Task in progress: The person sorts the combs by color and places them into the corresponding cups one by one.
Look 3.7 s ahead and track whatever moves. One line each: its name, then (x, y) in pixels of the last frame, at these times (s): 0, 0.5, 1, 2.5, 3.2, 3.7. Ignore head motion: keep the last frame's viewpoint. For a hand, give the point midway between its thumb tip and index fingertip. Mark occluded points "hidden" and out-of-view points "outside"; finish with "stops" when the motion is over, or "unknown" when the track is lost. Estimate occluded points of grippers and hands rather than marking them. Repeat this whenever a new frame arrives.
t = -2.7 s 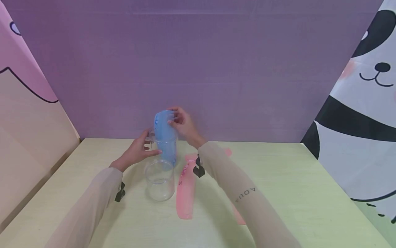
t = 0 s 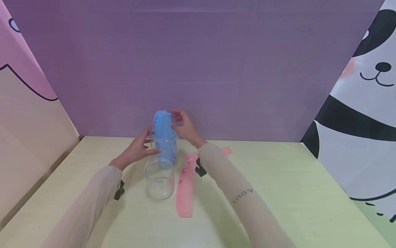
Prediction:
left hand: (167, 137) (163, 137) (158, 146) (165, 172) stops
right hand: (180, 119) (191, 119) (203, 131) (200, 164) (197, 168) (197, 168)

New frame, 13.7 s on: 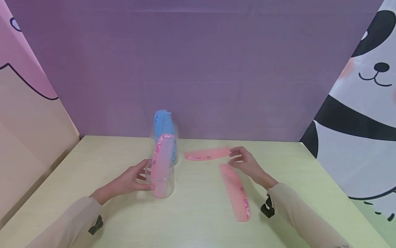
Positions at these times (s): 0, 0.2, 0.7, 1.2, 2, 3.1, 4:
pink comb with floral print: (236, 192) (236, 192) (236, 192) (236, 192) (235, 191) (233, 191) (227, 178)
right hand: (235, 156) (237, 160) (235, 167) (233, 169) (232, 169) (234, 165) (236, 150)

